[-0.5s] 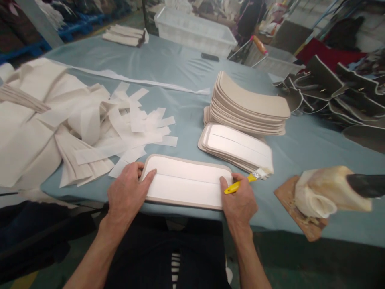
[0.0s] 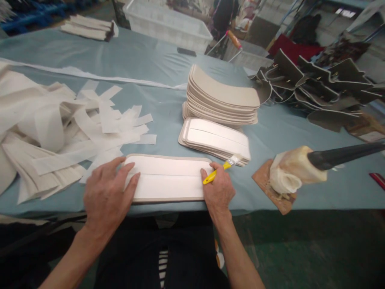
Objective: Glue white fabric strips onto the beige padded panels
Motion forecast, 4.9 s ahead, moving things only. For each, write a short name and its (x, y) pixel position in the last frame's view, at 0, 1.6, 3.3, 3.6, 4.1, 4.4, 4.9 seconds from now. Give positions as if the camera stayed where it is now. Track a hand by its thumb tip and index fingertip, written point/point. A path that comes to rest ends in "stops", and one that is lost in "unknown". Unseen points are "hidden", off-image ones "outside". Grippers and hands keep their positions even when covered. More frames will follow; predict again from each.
yellow-handled glue brush: (220, 169) (294, 200) (331, 195) (331, 193) (341, 207) (283, 189) (176, 162)
right hand: (205, 171)/(212, 165) (317, 203)/(294, 198) (351, 191)/(329, 193) (332, 191)/(320, 191) (344, 206)/(331, 204) (292, 184)/(283, 187) (182, 155)/(179, 159)

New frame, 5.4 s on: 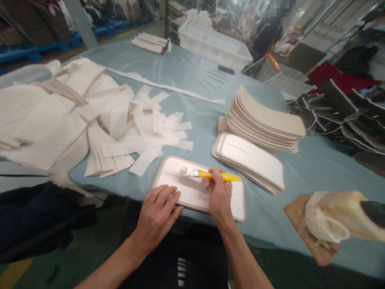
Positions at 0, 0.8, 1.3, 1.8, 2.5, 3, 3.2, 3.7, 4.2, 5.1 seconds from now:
yellow-handled glue brush: (208, 175) (195, 178) (246, 192) (284, 204) (223, 191) (225, 190) (239, 198) (265, 218) (250, 203) (191, 149)
white fabric strip: hidden hidden hidden hidden hidden hidden hidden (144, 137) (149, 139) (170, 146)
right hand: (213, 168)/(208, 174) (195, 171)/(193, 177) (250, 186)/(244, 191) (285, 197)/(278, 202) (220, 184)/(216, 191) (232, 181)/(225, 187) (250, 191)/(240, 196) (264, 222)/(245, 215) (232, 209)/(225, 222) (169, 143)/(175, 148)

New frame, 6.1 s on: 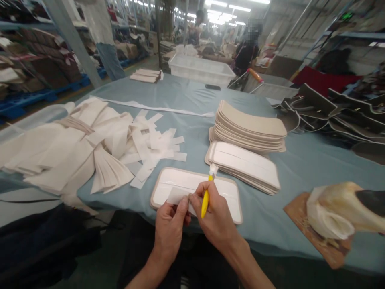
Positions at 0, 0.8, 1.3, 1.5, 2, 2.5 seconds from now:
yellow-handled glue brush: (209, 189) (188, 175) (188, 174) (187, 173) (187, 171) (190, 174)
white fabric strip: (188, 198) (183, 191) (189, 191) (190, 190) (192, 190) (196, 190)
left hand: (189, 197)/(188, 213) (165, 208)/(167, 203) (163, 209)/(165, 203) (158, 204)/(162, 199) (154, 183)/(156, 179) (161, 184)/(164, 180)
right hand: (192, 195)/(198, 196) (177, 184)/(179, 181) (177, 185)/(178, 180) (177, 184)/(178, 178) (176, 183)/(177, 176) (182, 185)/(180, 179)

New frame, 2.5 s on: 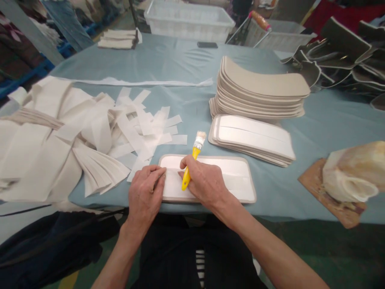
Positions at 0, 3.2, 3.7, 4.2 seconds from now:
yellow-handled glue brush: (193, 159) (273, 164) (270, 170) (268, 177)
right hand: (185, 172)/(182, 167) (249, 171)/(257, 168) unknown

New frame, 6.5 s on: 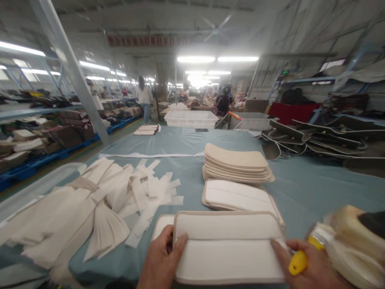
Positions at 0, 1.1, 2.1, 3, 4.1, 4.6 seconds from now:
yellow-handled glue brush: (310, 250) (267, 247) (244, 240) (194, 238) (253, 238) (259, 238)
beige padded panel with white face: (229, 245) (198, 243) (195, 238) stops
left hand: (187, 232)/(186, 238) (162, 234)/(158, 233) (162, 235)/(160, 230) (182, 274)/(182, 261) (184, 269)/(184, 256) (183, 269)/(184, 256)
right hand: (273, 246)/(287, 251) (242, 245)/(253, 247) (229, 246)/(230, 246) (196, 224)/(190, 239) (252, 225)/(247, 238) (252, 224)/(257, 242)

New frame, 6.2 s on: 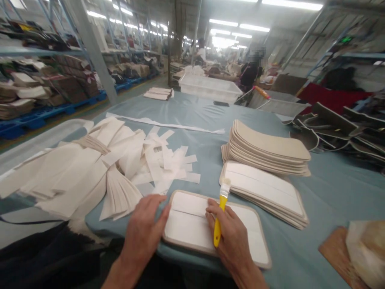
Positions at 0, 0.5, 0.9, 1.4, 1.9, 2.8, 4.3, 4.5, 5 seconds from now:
yellow-handled glue brush: (221, 210) (235, 219) (243, 221) (260, 220) (237, 223) (209, 216) (204, 203) stops
white fabric strip: (171, 167) (171, 167) (178, 172) (193, 181) (208, 254) (186, 231) (186, 214) stops
left hand: (166, 208)/(165, 201) (173, 164)/(165, 167) unknown
right hand: (210, 214)/(207, 213) (221, 222)/(219, 220) (229, 223)/(226, 222) (240, 222)/(241, 220) (216, 241)/(225, 234) (200, 231)/(196, 236) (195, 214)/(193, 210) stops

